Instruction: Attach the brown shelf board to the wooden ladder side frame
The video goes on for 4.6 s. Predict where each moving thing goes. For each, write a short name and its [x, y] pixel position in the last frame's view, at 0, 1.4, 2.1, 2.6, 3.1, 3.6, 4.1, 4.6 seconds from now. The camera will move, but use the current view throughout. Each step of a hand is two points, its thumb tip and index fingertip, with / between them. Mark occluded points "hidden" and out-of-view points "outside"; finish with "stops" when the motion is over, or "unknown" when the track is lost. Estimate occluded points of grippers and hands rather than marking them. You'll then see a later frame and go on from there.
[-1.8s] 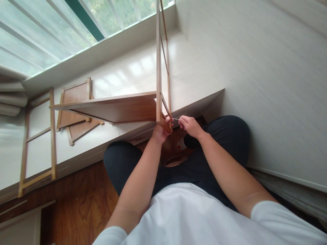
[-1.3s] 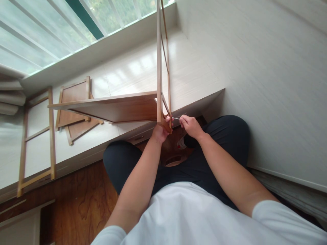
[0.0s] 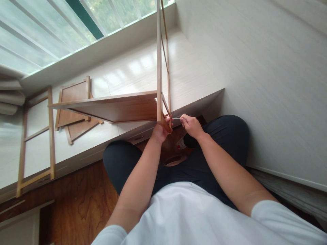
right hand: [180, 118]/[182, 125] [180, 119]/[180, 123] [180, 118]/[178, 120] [179, 119]/[178, 120] [180, 118]/[178, 121] [180, 118]/[178, 120] [180, 118]/[176, 118] [179, 115]/[178, 123]

